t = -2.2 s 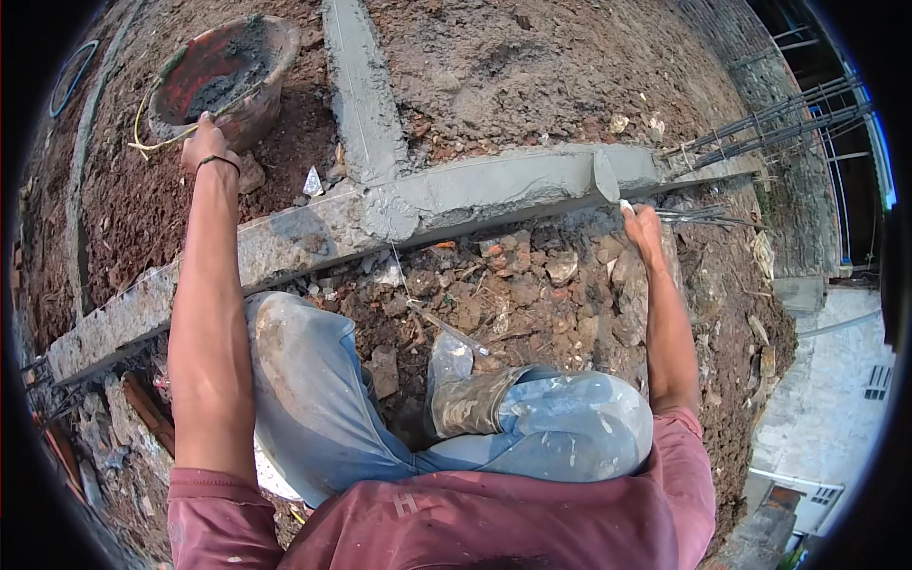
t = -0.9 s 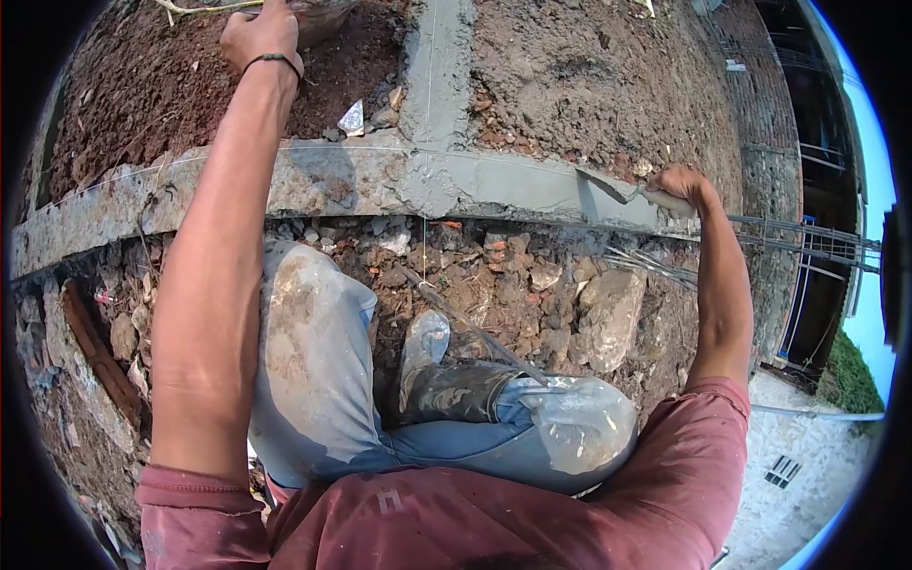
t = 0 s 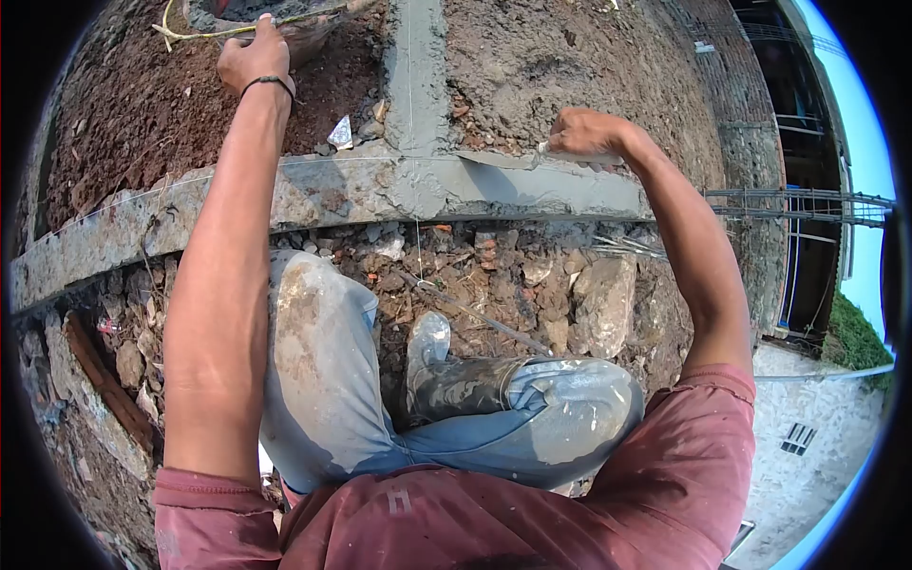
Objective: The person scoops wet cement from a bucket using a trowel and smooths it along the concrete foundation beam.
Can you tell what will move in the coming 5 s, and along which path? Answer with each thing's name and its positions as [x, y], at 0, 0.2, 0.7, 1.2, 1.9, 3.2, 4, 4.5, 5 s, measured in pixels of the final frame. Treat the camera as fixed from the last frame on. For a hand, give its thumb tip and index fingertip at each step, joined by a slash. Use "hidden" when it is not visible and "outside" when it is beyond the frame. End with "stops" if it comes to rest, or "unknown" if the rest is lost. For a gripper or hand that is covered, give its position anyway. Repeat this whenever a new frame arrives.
steel trowel with white handle: [513, 160] [540, 160] [593, 170] [620, 178] [641, 185] [561, 168] [489, 206] [611, 221] [581, 209]
red cement bucket with yellow handle: [268, 17] [285, 7] [286, 2] outside outside [276, 5] outside outside outside
left hand: [270, 9]/[261, 44] [272, 10]/[260, 43] [268, 10]/[261, 46] [258, 12]/[255, 31] [254, 14]/[248, 25] [265, 12]/[258, 43] [267, 14]/[263, 37] [266, 11]/[262, 40] [260, 13]/[258, 29]
right hand: [552, 143]/[564, 142] [575, 138]/[587, 143] [625, 159]/[632, 160] [650, 171]/[649, 170] [671, 180]/[671, 178] [595, 159]/[601, 171] [517, 257]/[527, 251] [611, 245]/[615, 249] [597, 244]/[600, 244]

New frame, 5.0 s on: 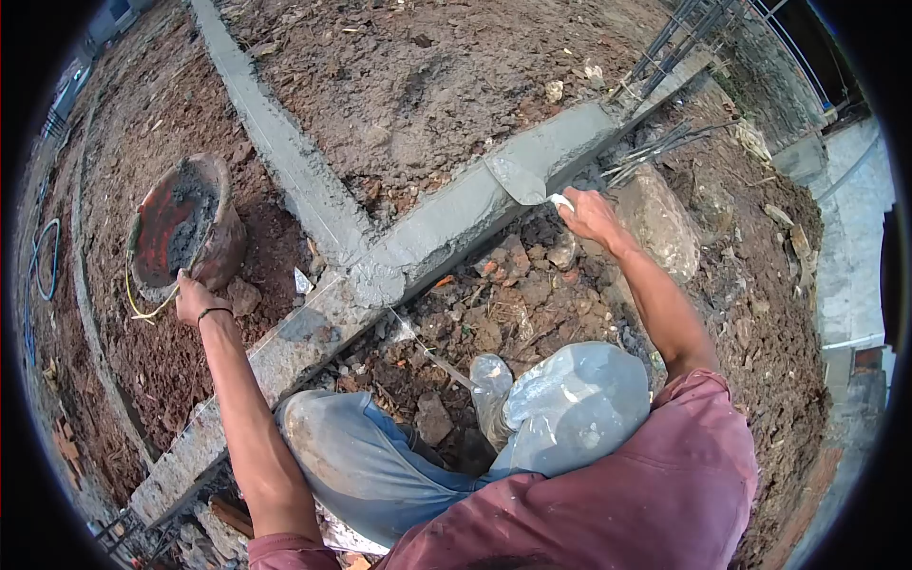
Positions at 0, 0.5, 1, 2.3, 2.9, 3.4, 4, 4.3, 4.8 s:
steel trowel with white handle: [524, 184] [594, 142] [567, 155] [440, 277] [446, 248] [418, 275] [406, 284] [406, 281] [426, 285]
right hand: [563, 203]/[570, 199] [612, 158]/[619, 158] [598, 171]/[603, 169] [490, 314]/[492, 306] [488, 280]/[500, 274] [468, 304]/[474, 296] [455, 312]/[465, 305] [456, 313]/[466, 303] [477, 319]/[485, 307]

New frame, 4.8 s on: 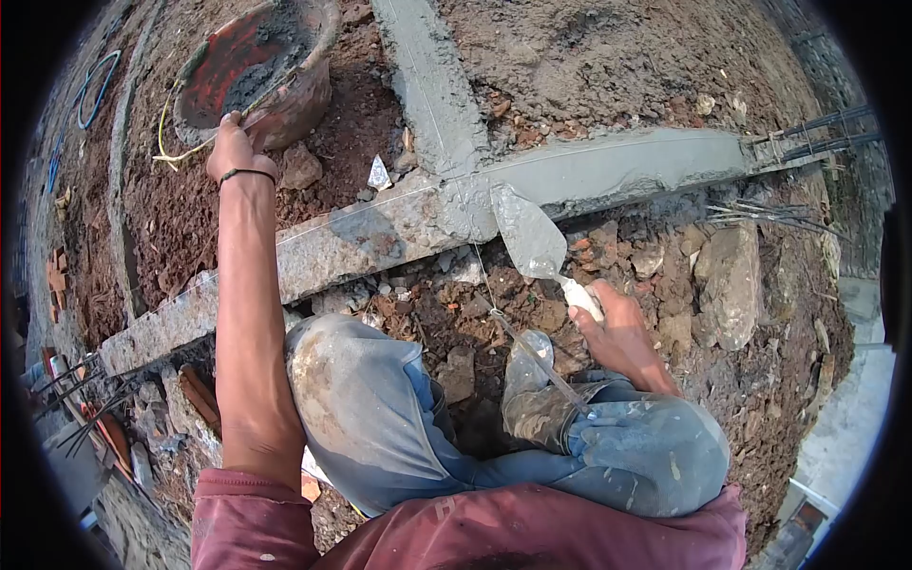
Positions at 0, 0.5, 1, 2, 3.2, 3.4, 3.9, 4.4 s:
steel trowel with white handle: [537, 242] [535, 235] [634, 207] [716, 195] [676, 199] [640, 234] [661, 207] [563, 241]
right hand: [579, 308]/[590, 298] [577, 299]/[589, 293] [661, 260]/[667, 258] [714, 205]/[703, 202] [659, 207]/[645, 210] [629, 240]/[616, 243] [660, 245]/[655, 251] [580, 291]/[586, 286]

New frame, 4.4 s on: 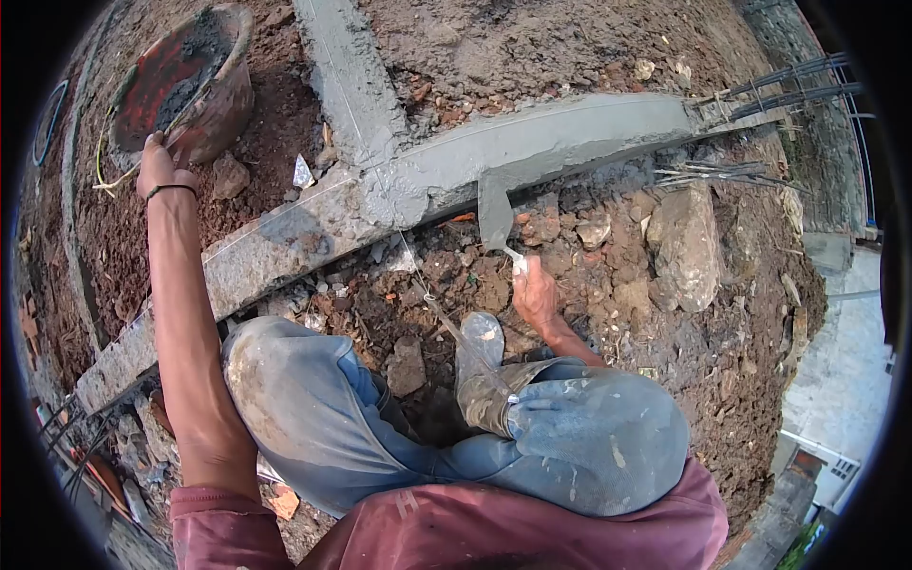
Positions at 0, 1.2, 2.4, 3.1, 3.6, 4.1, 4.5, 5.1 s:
steel trowel with white handle: [496, 218] [489, 238] [458, 239] [477, 211] [432, 180] [529, 148] [693, 330] hidden
red cement bucket with yellow handle: [182, 88] [177, 109] [187, 93] [179, 90] [184, 86] [179, 84] stops
left hand: [158, 132]/[165, 127] [160, 126]/[166, 129] [165, 131]/[169, 135] [160, 129]/[166, 130] [151, 137]/[162, 137] [157, 138]/[169, 139] [211, 419]/[219, 415] unknown
right hand: [519, 266]/[525, 261] [531, 273]/[537, 261] [507, 262]/[512, 246] [515, 262]/[526, 246] [496, 221]/[508, 207] [561, 208]/[576, 199] [707, 408]/[717, 396] unknown

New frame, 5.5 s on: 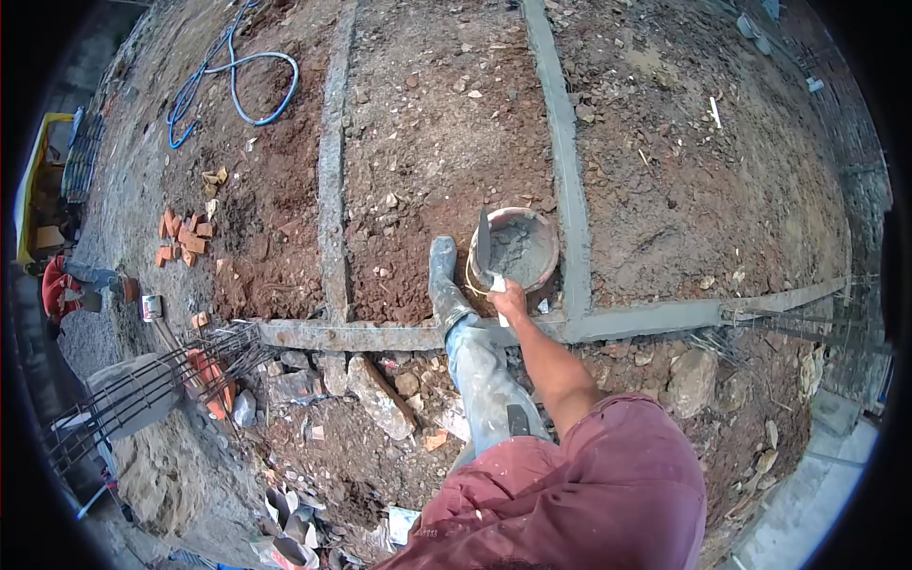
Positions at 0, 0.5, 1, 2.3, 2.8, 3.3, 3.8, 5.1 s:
steel trowel with white handle: [486, 252] [473, 237] [488, 114] outside outside outside outside outside
red cement bucket with yellow handle: [514, 251] [517, 255] [493, 183] outside outside outside outside outside
left hand: [437, 517]/[438, 507] [326, 362]/[331, 358] [283, 246]/[293, 244] outside outside outside outside outside
right hand: [491, 291]/[496, 283] [468, 266]/[476, 265] [477, 134]/[489, 141] outside outside outside outside outside

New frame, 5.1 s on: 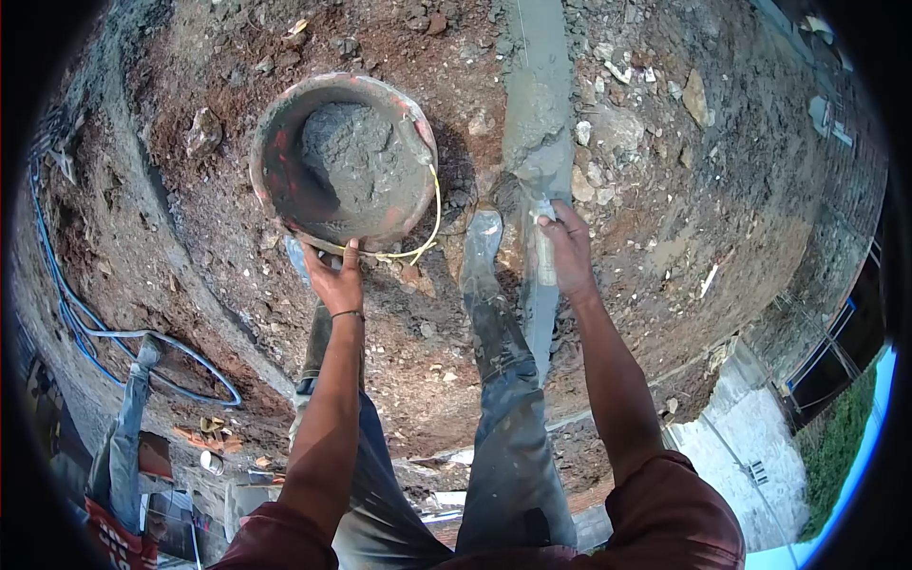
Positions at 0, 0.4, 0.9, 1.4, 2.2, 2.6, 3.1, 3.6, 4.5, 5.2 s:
steel trowel with white handle: [540, 178] [570, 105] [576, 108] [639, 116] [611, 75] [589, 101] [575, 61] [564, 28] [567, 107] [565, 42]
left hand: [356, 237]/[309, 228] [359, 235]/[311, 226] [354, 234]/[307, 226] [545, 216]/[535, 199] [539, 139]/[524, 129] [478, 276]/[489, 250] [239, 222]/[215, 201] [232, 208]/[214, 198] stops
right hand: [538, 214]/[534, 212] [556, 145]/[570, 141] [569, 152]/[581, 147] [636, 157]/[640, 153] [636, 120]/[641, 113] [630, 119]/[645, 119] [609, 77]/[621, 68] [600, 44]/[614, 57] [606, 124]/[618, 123] [595, 58]/[611, 73]

